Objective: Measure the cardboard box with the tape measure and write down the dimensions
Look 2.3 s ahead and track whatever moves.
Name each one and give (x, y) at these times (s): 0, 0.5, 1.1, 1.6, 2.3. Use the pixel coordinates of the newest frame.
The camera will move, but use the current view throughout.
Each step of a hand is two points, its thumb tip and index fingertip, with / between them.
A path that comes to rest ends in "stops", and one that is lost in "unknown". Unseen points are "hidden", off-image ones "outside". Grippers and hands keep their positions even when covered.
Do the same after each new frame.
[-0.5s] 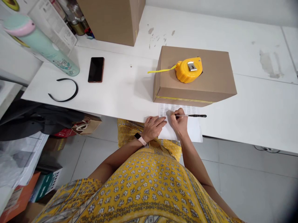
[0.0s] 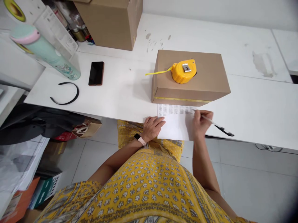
yellow tape measure: (184, 71) (184, 71) (195, 89) (191, 103) (139, 62)
pen with black cap: (214, 124) (218, 117) (228, 122) (256, 133) (256, 133)
left hand: (158, 124)/(165, 122) (166, 97)/(170, 92) (206, 86)/(197, 79) (202, 100)/(191, 90) (140, 48)/(139, 57)
right hand: (197, 110)/(199, 113) (226, 115)/(224, 112) (244, 114)/(237, 110) (222, 96)/(206, 109) (224, 63)/(221, 73)

